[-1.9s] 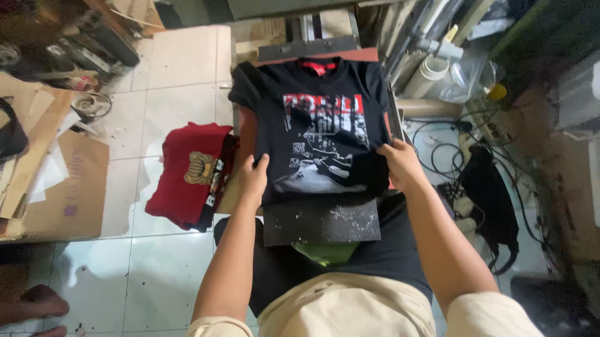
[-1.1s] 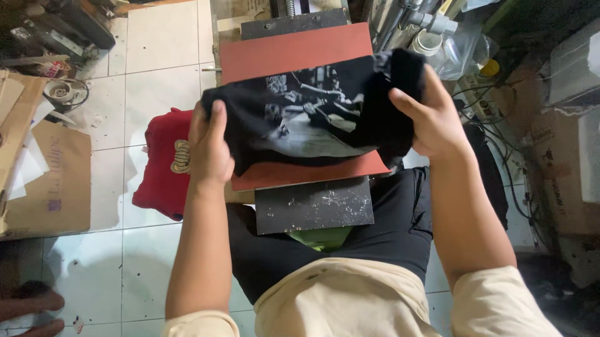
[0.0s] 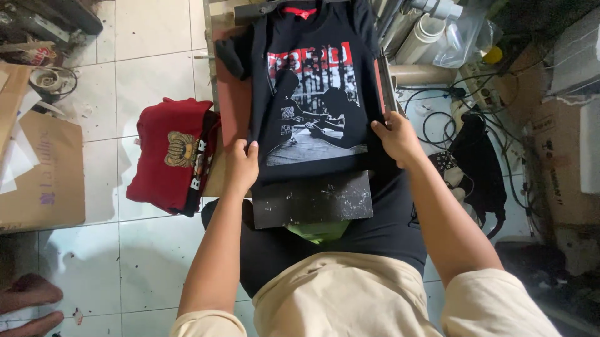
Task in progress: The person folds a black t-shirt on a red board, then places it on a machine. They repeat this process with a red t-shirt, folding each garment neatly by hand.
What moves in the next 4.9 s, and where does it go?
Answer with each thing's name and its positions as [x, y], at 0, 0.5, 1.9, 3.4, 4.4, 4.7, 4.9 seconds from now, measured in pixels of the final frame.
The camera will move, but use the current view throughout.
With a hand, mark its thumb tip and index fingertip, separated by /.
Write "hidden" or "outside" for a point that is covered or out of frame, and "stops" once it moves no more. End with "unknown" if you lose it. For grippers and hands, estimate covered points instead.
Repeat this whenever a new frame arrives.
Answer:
black printed t-shirt: [314, 96] [314, 100] [319, 108] [311, 98] [302, 63] [305, 88] [306, 94]
left hand: [255, 143]/[248, 144] [256, 141]/[253, 141] [200, 105]/[208, 112] [248, 114]/[248, 112] [234, 86]/[218, 85] [247, 124]/[238, 125] [246, 132]/[239, 134]
right hand: [374, 122]/[381, 120] [381, 128]/[383, 124] [426, 71]/[429, 59] [369, 99]/[372, 100] [366, 70]/[366, 63] [370, 108]/[371, 104] [372, 120]/[374, 116]

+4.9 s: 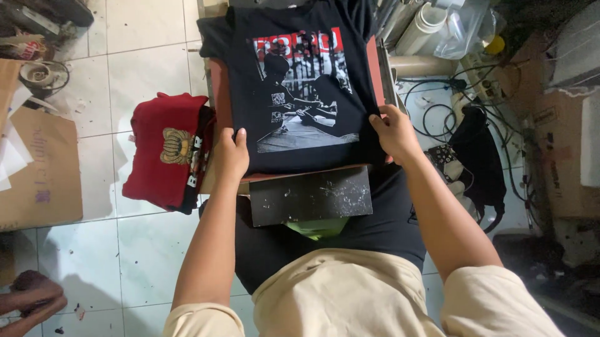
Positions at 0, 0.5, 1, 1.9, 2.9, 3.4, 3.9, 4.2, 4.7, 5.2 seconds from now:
black printed t-shirt: [303, 90] [302, 93] [303, 91] [303, 90] [284, 34] stops
red sliding press board: [300, 95] [300, 95] [300, 95] [300, 95] [301, 99] [299, 96] [299, 88] [294, 68] [285, 41] [289, 56]
left hand: [242, 130]/[235, 132] [248, 148]/[237, 149] [268, 137]/[257, 121] [298, 137]/[280, 107] [259, 184]/[239, 157] [259, 184]/[236, 157] [257, 180]/[233, 153] [254, 159]/[230, 132] [249, 126]/[225, 102] [280, 136]/[276, 107]
right hand: [371, 117]/[373, 113] [371, 136]/[384, 116] [348, 126]/[349, 108] [316, 135]/[321, 104] [368, 174]/[378, 136] [367, 171]/[378, 137] [367, 168]/[379, 134] [363, 147]/[374, 112] [357, 115]/[367, 79] [321, 127]/[323, 95]

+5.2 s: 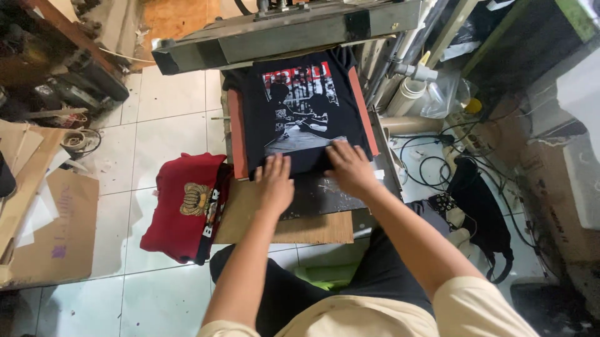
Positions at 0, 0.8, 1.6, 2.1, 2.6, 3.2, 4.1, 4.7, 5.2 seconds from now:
red sliding press board: [300, 117] [301, 123] outside stops
heat press lid with blue cloth-wrapped handle: [291, 33] [291, 33] outside outside outside [303, 106] [305, 114] stops
left hand: [291, 182]/[287, 158] [299, 184]/[294, 158] outside unknown
right hand: [326, 174]/[327, 147] [325, 172]/[327, 156] outside unknown

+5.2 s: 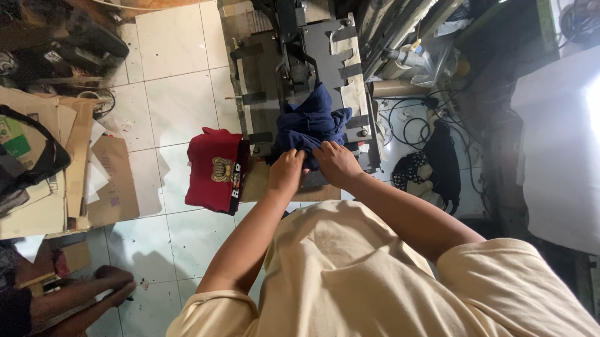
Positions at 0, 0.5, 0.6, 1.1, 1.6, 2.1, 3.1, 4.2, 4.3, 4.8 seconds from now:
red sliding press board: [295, 134] [295, 134] [295, 134] [295, 134] [295, 134] [295, 134] [295, 134] [295, 134] [294, 144] [307, 181]
heat press lid with blue cloth-wrapped handle: [309, 122] [308, 122] [308, 121] [308, 121] [308, 122] [305, 103] outside [294, 94] stops
left hand: [307, 170]/[303, 158] [306, 170]/[303, 158] [306, 170]/[303, 157] [306, 169]/[303, 157] [308, 171]/[304, 155] [301, 150]/[291, 124] outside [271, 145]/[267, 136] [267, 145]/[247, 135] [273, 154]/[260, 155]
right hand: [321, 165]/[319, 158] [321, 163]/[318, 158] [321, 163]/[319, 159] [321, 161]/[320, 160] [322, 170]/[318, 156] [319, 147]/[317, 125] outside [343, 127]/[345, 116] [349, 128]/[358, 116] [353, 135]/[361, 137]

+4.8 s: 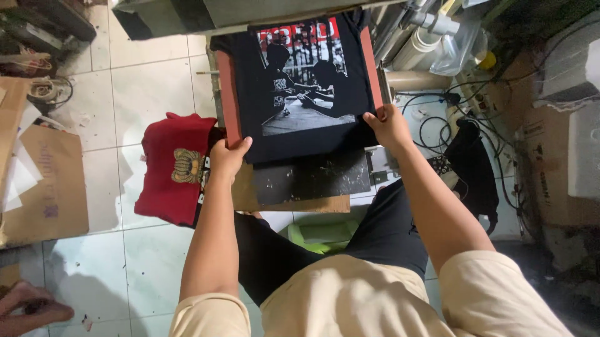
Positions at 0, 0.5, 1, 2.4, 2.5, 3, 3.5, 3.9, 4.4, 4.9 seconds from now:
black printed t-shirt: [303, 82] [303, 82] [303, 82] [306, 122] [307, 121] [309, 119] [310, 125] [311, 84] [308, 112] [308, 116]
red sliding press board: [300, 88] [312, 164] [312, 84] [313, 128] stops
left hand: [253, 137]/[236, 141] [258, 173]/[235, 177] [254, 170]/[222, 162] [253, 147]/[243, 148] [254, 144]/[247, 145] [245, 134]/[242, 131] [208, 117]/[198, 106] [213, 124]/[205, 119] [253, 158]/[244, 162] [250, 163]/[242, 167]
right hand: [366, 115]/[378, 119] [372, 151]/[386, 155] [367, 143]/[383, 129] [365, 126]/[370, 125] [365, 127]/[369, 125] [369, 112]/[371, 111] [409, 95]/[419, 80] [413, 94]/[430, 83] [373, 144]/[382, 145] [375, 148]/[380, 149]

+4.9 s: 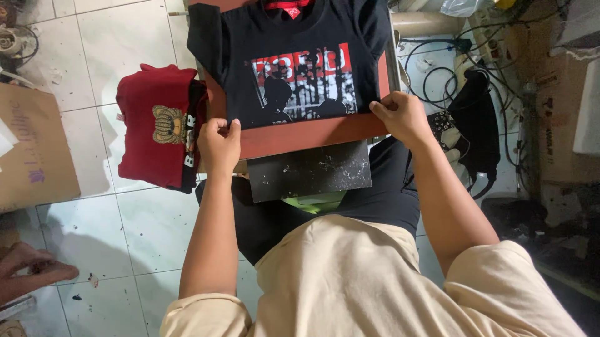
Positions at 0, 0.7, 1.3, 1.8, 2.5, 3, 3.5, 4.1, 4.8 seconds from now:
left hand: [237, 124]/[229, 128] [267, 115]/[265, 105] [269, 130]/[257, 111] [290, 120]/[283, 114] [302, 120]/[284, 113] [263, 127]/[253, 123] [248, 127]/[249, 123] [239, 130]/[230, 133] [269, 123]/[264, 114]
right hand: [374, 104]/[380, 106] [344, 105]/[343, 93] [339, 111]/[342, 89] [323, 113]/[327, 106] [314, 118]/[330, 101] [344, 110]/[354, 97] [345, 109]/[353, 98] [370, 102]/[382, 98] [341, 111]/[343, 104]

